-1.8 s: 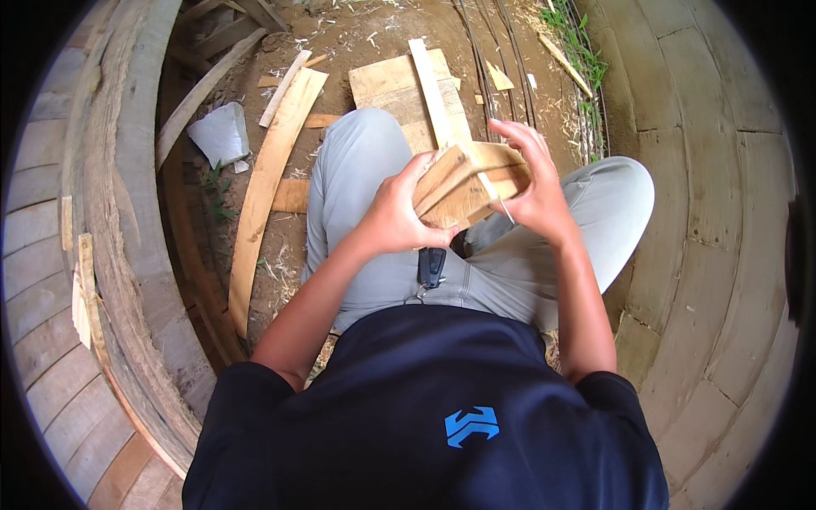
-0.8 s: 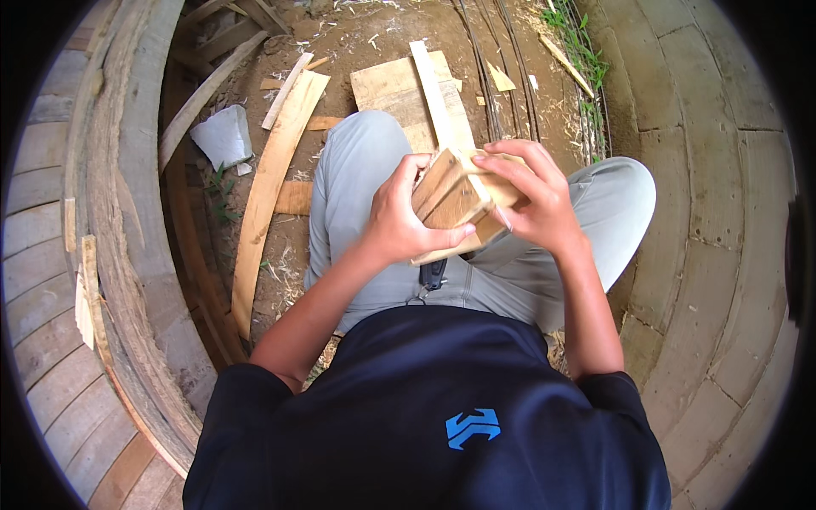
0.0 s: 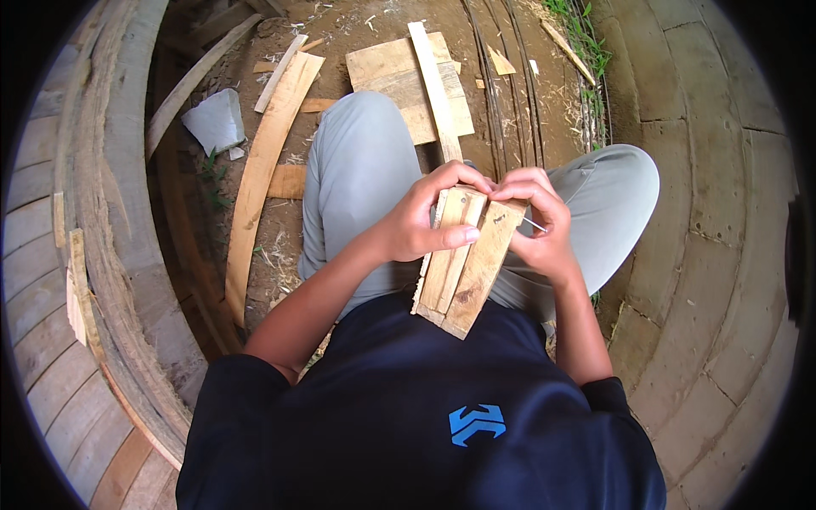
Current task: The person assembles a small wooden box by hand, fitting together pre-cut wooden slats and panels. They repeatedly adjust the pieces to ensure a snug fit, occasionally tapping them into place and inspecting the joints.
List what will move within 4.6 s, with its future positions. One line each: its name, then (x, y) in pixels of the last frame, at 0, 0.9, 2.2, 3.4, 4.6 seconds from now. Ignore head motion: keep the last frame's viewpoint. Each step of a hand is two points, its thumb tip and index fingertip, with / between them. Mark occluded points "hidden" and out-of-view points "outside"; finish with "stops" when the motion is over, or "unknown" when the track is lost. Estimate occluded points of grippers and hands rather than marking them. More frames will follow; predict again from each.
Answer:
small open wooden box: (467, 259) (472, 273) (482, 284) (485, 282) (443, 241)
left hand: (471, 235)/(484, 191) (478, 264)/(489, 214) (483, 283)/(500, 234) (481, 291)/(501, 240) (436, 208)/(428, 178)
right hand: (493, 222)/(497, 195) (480, 231)/(508, 221) (491, 267)/(519, 248) (491, 270)/(519, 254) (439, 272)/(439, 232)

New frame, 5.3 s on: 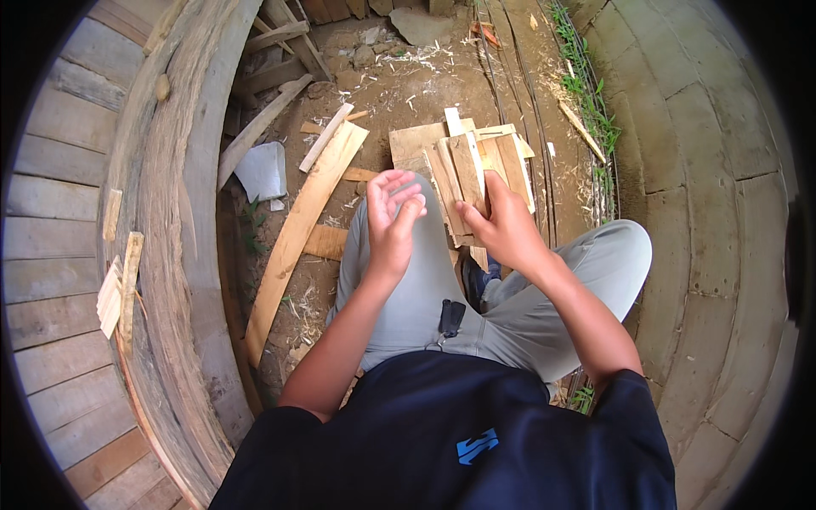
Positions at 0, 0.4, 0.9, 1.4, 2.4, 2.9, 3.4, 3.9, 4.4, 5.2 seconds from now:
small open wooden box: (477, 181) (469, 157) (433, 165) (409, 202) (412, 188) (412, 187) (416, 172) (415, 171) (419, 156) (400, 133)
long pale wooden slat: (455, 124) (455, 124) (455, 124) (455, 124) (455, 124) (455, 124) (455, 124) (455, 124) (455, 124) (474, 177)
left hand: (414, 197)/(399, 169) (429, 184)/(406, 160) (391, 191)/(405, 198) (367, 204)/(383, 186) (393, 185)/(389, 179) (393, 183)/(387, 172) (399, 164)/(393, 155) (395, 158)/(384, 144) (391, 139)/(375, 127) (375, 134)/(365, 134)
right hand: (461, 208)/(483, 199) (445, 216)/(444, 197) (420, 226)/(417, 201) (446, 189)/(465, 116) (437, 173)/(471, 137) (438, 173)/(474, 138) (443, 164)/(485, 130) (441, 168)/(482, 123) (467, 139)/(471, 125) (462, 205)/(482, 196)

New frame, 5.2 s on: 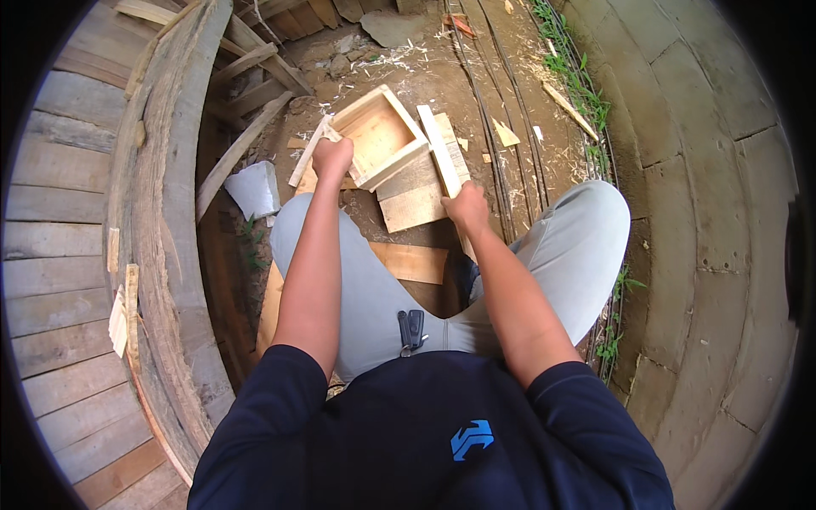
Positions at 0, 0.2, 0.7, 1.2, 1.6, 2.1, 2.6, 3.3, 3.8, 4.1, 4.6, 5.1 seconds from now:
small open wooden box: (376, 138) (377, 137) (393, 170) (403, 177) (403, 177) (403, 177) (403, 177) (403, 177) (403, 177) (403, 177) (415, 170) (411, 168)
long pale wooden slat: (446, 172) (448, 175) (457, 164) (464, 97) (427, 54) (414, 96) (401, 96) (417, 128) stops
short thin wooden stick: (333, 126) (333, 126) (333, 126) (333, 126) (333, 126) (333, 126) (335, 126) (369, 106) (409, 256) (394, 236) (419, 223) (421, 224)
left hand: (346, 143)/(339, 144) (347, 149)/(343, 153) (376, 178)/(373, 190) (422, 213)/(413, 217) (267, 112)/(266, 113) (328, 147)/(329, 143) (338, 131)/(336, 128) (375, 92)/(372, 88) (358, 97)/(356, 108) (399, 164)/(408, 145) (396, 195)/(401, 190) (399, 202)/(409, 196)
right hand: (445, 201)/(465, 189) (448, 195)/(464, 189) (470, 183)/(485, 173) (482, 124)/(495, 111) (501, 71)/(494, 52) (472, 119)/(467, 101) (447, 95)/(446, 81) (373, 103)/(387, 79) (406, 234)/(404, 238) (392, 221)/(386, 225) (418, 209)/(411, 213) (425, 214)/(424, 222)

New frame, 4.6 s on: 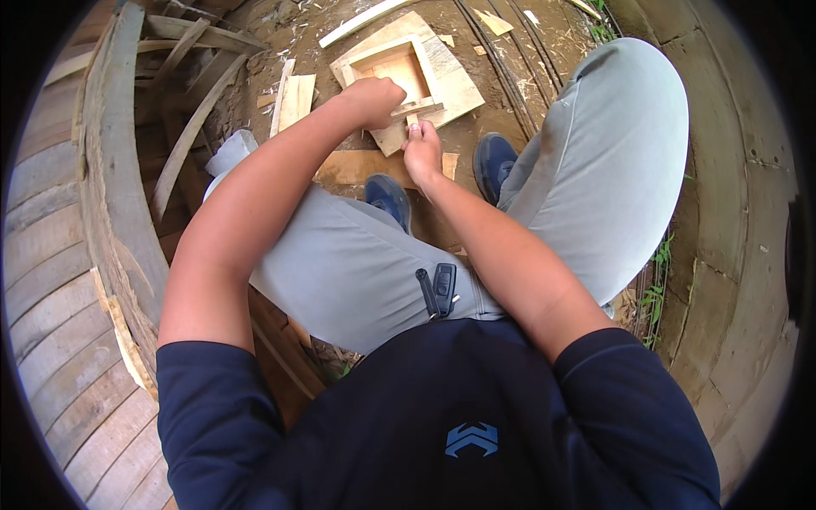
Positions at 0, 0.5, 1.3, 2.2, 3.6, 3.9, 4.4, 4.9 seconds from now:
small open wooden box: (393, 79) (389, 80) (389, 83) (389, 85) (378, 68) (388, 58) (397, 58) (401, 68)
short thin wooden stick: (417, 138) (419, 138) (419, 136) (409, 145) (415, 97) (415, 87) (411, 89) (408, 109)
left hand: (380, 114)/(385, 107) (387, 121)/(398, 111) (391, 120)/(396, 115) (392, 117)/(404, 106) (377, 96)/(376, 82) (369, 82)/(371, 70) (378, 85)/(374, 68) (386, 100)/(384, 85)
right hand: (412, 124)/(407, 130) (421, 126)/(423, 136) (417, 133)/(429, 133) (412, 142)/(413, 158) (419, 101)/(420, 102) (418, 88)/(417, 96) (414, 90)/(417, 100) (405, 107)/(406, 119)

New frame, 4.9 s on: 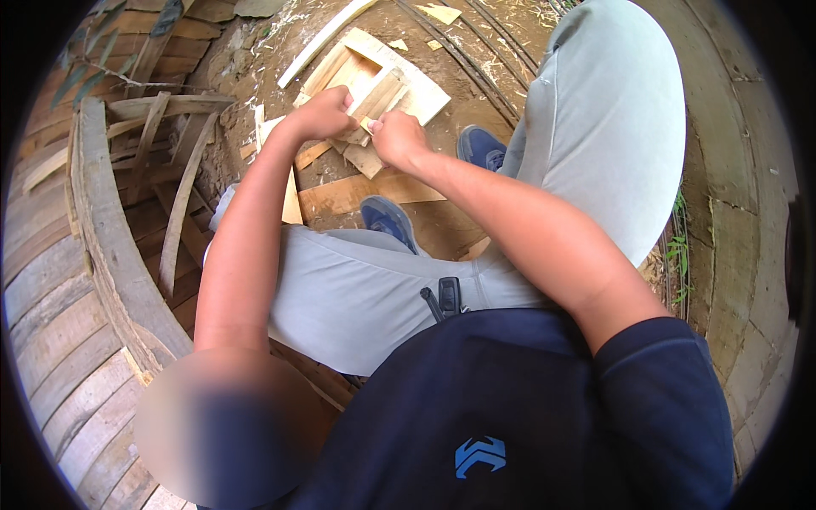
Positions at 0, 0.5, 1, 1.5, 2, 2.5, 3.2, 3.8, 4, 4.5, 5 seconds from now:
small open wooden box: (357, 89) (360, 96) (363, 97) (360, 98) (358, 94) (360, 94) (360, 94) (340, 95) (339, 92) (343, 79) (358, 74)
short thin wooden stick: (375, 129) (396, 136) (411, 143) (409, 143) (402, 128) (404, 137) (404, 145) (392, 43) (402, 44) (406, 90) (383, 89)
left hand: (352, 126)/(347, 111) (372, 136)/(364, 114) (370, 137)/(371, 130) (372, 136)/(378, 115) (367, 131)/(378, 106) (368, 138)/(370, 122) (367, 136)/(377, 123) (387, 126)/(369, 100) (383, 123)/(369, 103) (361, 77)/(358, 57) (365, 51)/(357, 43)
right hand: (373, 127)/(379, 137) (397, 132)/(406, 133) (434, 107)/(441, 114) (426, 111)/(436, 121) (404, 129)/(412, 130) (400, 137)/(409, 139) (399, 144)/(406, 156) (398, 57)/(403, 61) (408, 56)/(413, 53) (404, 92)/(412, 94) (379, 90)/(382, 100)

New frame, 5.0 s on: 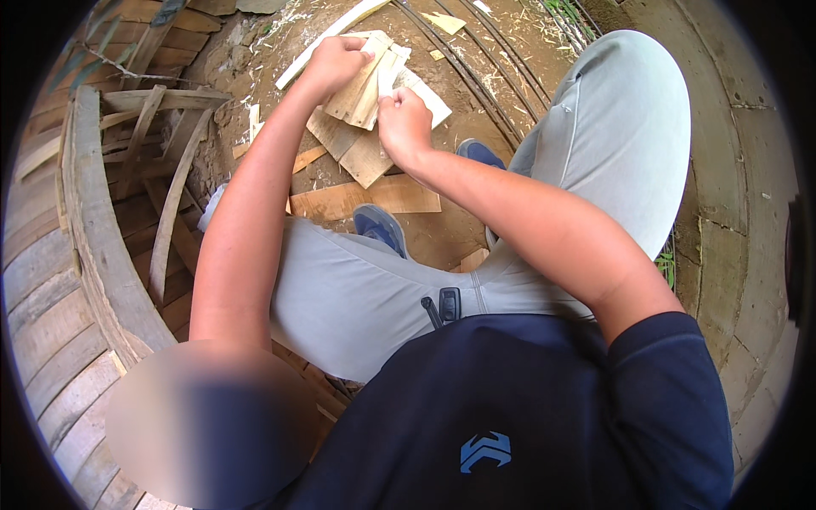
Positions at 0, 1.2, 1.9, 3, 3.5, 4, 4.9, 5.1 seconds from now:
small open wooden box: (362, 79) (369, 97) (370, 95) (375, 92) (372, 93) (369, 94) (359, 106) (367, 99)
short thin wooden stick: (388, 97) (410, 122) (416, 151) (414, 148) (418, 147) (418, 145) (415, 129) (415, 131)
left hand: (372, 56)/(363, 46) (407, 88)/(397, 77) (406, 137)/(385, 125) (405, 134)/(388, 123) (410, 133)/(390, 123) (413, 132)/(390, 122) (381, 145)/(373, 124) (377, 143)/(373, 120)
right hand: (384, 97)/(385, 108) (408, 125)/(410, 120) (413, 133)/(420, 139) (414, 124)/(419, 137) (414, 125)/(424, 133) (413, 124)/(423, 131) (419, 135)/(417, 138) (417, 136)/(416, 138)

